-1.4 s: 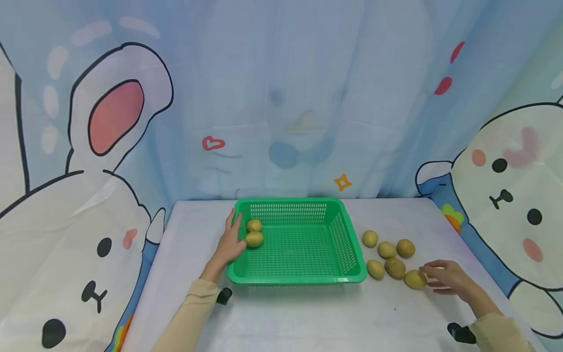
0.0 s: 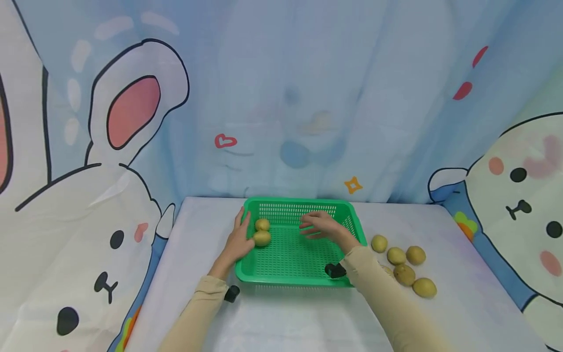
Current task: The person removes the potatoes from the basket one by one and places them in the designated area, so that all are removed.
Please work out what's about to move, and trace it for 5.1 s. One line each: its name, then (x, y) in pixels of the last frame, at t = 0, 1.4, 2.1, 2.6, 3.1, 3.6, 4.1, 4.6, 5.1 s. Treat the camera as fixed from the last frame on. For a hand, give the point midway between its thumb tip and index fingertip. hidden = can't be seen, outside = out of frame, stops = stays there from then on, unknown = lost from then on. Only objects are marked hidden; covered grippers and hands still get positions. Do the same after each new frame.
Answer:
large oblong yellow potato: (261, 239) (262, 239) (287, 226) (321, 222) (366, 231) (421, 262) (428, 288) (420, 298) (420, 297)
right hand: (316, 216) (281, 232) (305, 221) (340, 216) (385, 226) (441, 257) (448, 282) (439, 291) (444, 275)

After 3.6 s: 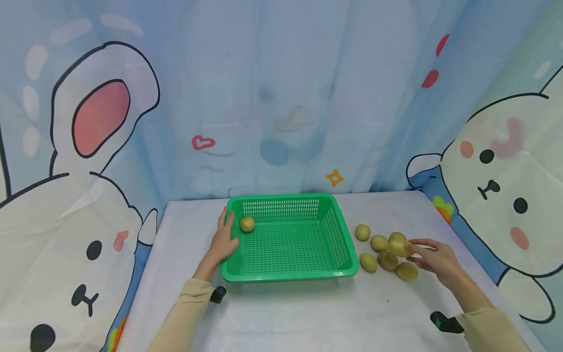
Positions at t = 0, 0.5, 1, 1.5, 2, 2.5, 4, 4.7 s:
large oblong yellow potato: (398, 247) (406, 272) (399, 282) stops
right hand: (419, 241) (427, 265) (419, 273) (423, 258) (383, 223) (318, 208) (266, 219) (266, 219)

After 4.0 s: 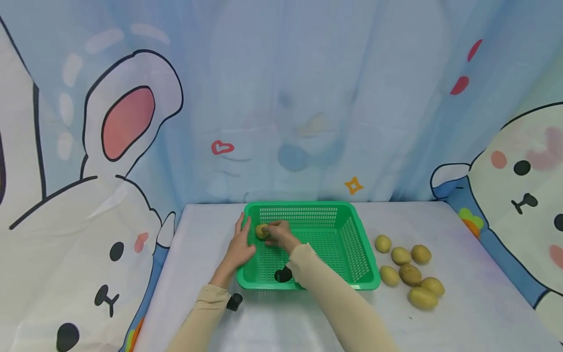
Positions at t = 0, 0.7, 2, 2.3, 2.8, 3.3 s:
small round yellow potato: (262, 232) (263, 233) (372, 243) (417, 269) (447, 300) hidden
right hand: (282, 225) (282, 225) (390, 236) (437, 262) (467, 292) unknown

